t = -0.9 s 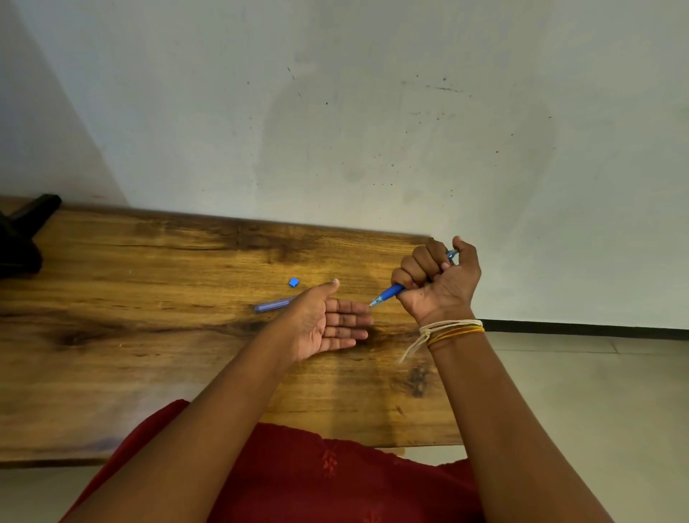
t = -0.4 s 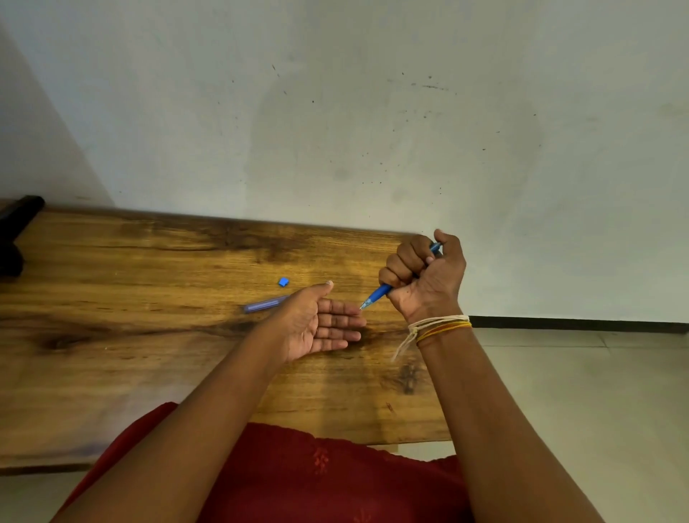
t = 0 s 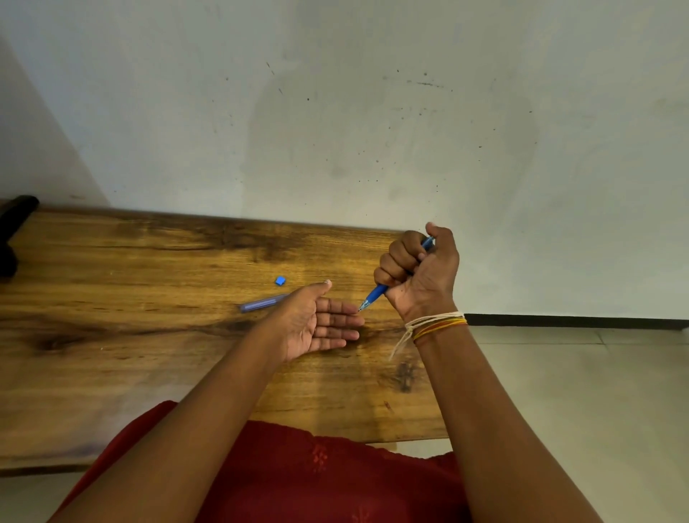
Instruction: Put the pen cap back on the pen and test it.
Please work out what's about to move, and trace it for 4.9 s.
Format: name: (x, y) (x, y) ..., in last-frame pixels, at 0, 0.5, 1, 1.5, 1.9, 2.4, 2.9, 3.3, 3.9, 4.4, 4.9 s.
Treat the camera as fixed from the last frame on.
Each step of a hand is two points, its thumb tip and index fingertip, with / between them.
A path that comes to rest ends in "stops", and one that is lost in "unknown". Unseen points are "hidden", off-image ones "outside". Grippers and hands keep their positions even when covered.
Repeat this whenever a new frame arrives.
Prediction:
blue pen: (396, 275) (396, 273) (397, 276) (396, 274) (393, 273) (394, 274) (394, 275) (397, 282) (397, 285) (391, 281) (351, 277)
left hand: (330, 285)/(357, 316) (330, 285)/(356, 317) (331, 286)/(358, 318) (332, 286)/(359, 318) (331, 286)/(358, 318) (331, 286)/(358, 318) (334, 287)/(359, 319) (334, 288)/(360, 322) (333, 287)/(362, 321) (324, 277)/(351, 309) (287, 267)/(299, 281)
right hand: (424, 225)/(424, 262) (425, 223)/(425, 259) (426, 225)/(426, 261) (422, 223)/(421, 260) (422, 221)/(419, 259) (420, 222)/(417, 259) (426, 227)/(422, 262) (430, 242)/(428, 269) (429, 247)/(428, 272) (418, 249)/(415, 258) (359, 259)/(362, 262)

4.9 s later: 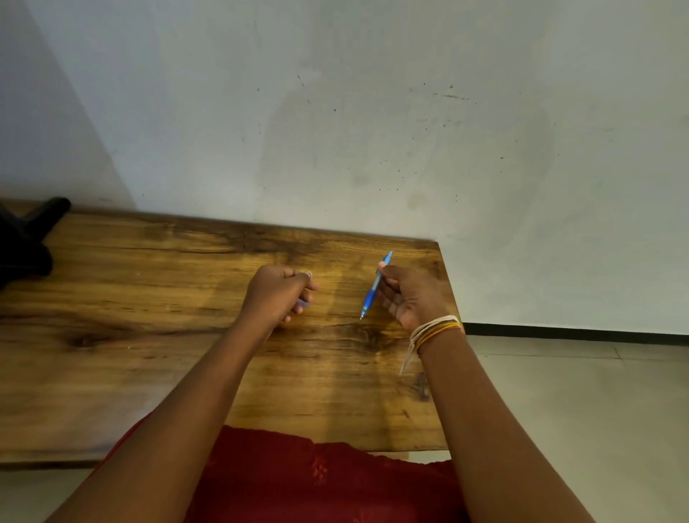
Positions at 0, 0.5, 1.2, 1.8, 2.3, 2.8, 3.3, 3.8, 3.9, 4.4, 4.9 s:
blue pen: (376, 285) (342, 302) (320, 318) (320, 318) (320, 318) (320, 318) (320, 318) (340, 302) stops
translucent purple tube: (298, 304) (275, 305) (245, 284) (249, 276) (256, 275) (256, 280) (293, 292) (312, 298) (314, 298) stops
small blue cap: (298, 285) (298, 285) (296, 286) (306, 264) (308, 265) (302, 266) (322, 269) (320, 274) (321, 274) (330, 279) (322, 279)
left hand: (306, 272)/(318, 286) (283, 301)/(284, 300) (266, 290)/(265, 286) (261, 287)/(274, 280) (267, 286)/(277, 278) (268, 286)/(275, 279) (313, 290)/(307, 296) (322, 292)/(319, 303) (322, 292)/(320, 302) (320, 293)/(319, 302) (329, 300)/(319, 309)
right hand: (377, 266)/(379, 269) (345, 280)/(355, 284) (299, 283)/(298, 274) (306, 259)/(306, 260) (307, 262)/(308, 261) (309, 271)/(306, 265) (359, 276)/(356, 279) (343, 298)/(356, 310) (342, 297)/(352, 309) stops

